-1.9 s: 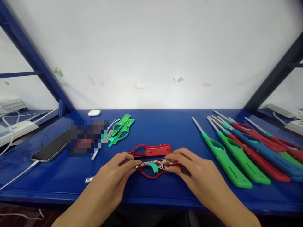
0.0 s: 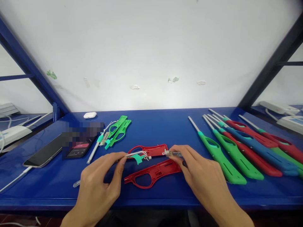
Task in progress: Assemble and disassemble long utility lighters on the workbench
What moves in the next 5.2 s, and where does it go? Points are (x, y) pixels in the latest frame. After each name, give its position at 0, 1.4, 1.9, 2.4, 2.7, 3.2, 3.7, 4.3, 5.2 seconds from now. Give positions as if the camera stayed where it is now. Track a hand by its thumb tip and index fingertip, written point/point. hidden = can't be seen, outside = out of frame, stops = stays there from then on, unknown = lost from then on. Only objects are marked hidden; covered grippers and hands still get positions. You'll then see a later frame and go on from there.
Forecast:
metal nozzle tube with white wires: (126, 156) (130, 153) (133, 151) (124, 155) (125, 155) (122, 154) (133, 134) (151, 116) (149, 117)
red lighter casing half: (154, 173) (154, 173) (154, 173) (154, 173) (154, 173) (154, 173) (152, 177) (161, 174) (169, 121)
red lighter casing half: (149, 151) (149, 151) (149, 151) (149, 151) (149, 151) (139, 142) (136, 145) (136, 145) (156, 122)
teal plastic trigger: (137, 158) (137, 149) (135, 159) (135, 160) (137, 162) (133, 167) stops
clear fuel reservoir: (174, 154) (160, 150) (163, 151) (174, 153) (174, 151) (173, 149) (172, 147) stops
left hand: (124, 158)/(127, 155) (129, 154)/(133, 157) (130, 156)/(134, 158) (128, 153)/(131, 154) (129, 153)/(131, 156) (124, 151)/(127, 153) (130, 135)/(133, 138) (155, 116)/(153, 111) (155, 130)/(155, 124)
right hand: (174, 154)/(173, 153) (145, 148)/(149, 151) (145, 148)/(147, 154) (166, 153)/(164, 150) (167, 150)/(166, 153) (162, 135)/(160, 138) (164, 174)/(157, 167) (175, 171)/(165, 160) (170, 132)/(174, 126)

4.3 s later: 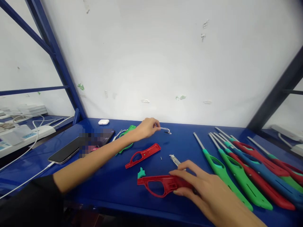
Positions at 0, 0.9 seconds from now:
red lighter casing half: (166, 184) (175, 135)
red lighter casing half: (144, 155) (163, 134)
left hand: (162, 129)/(161, 124) (161, 143)/(161, 137)
right hand: (179, 186)/(169, 173) (176, 146)/(179, 141)

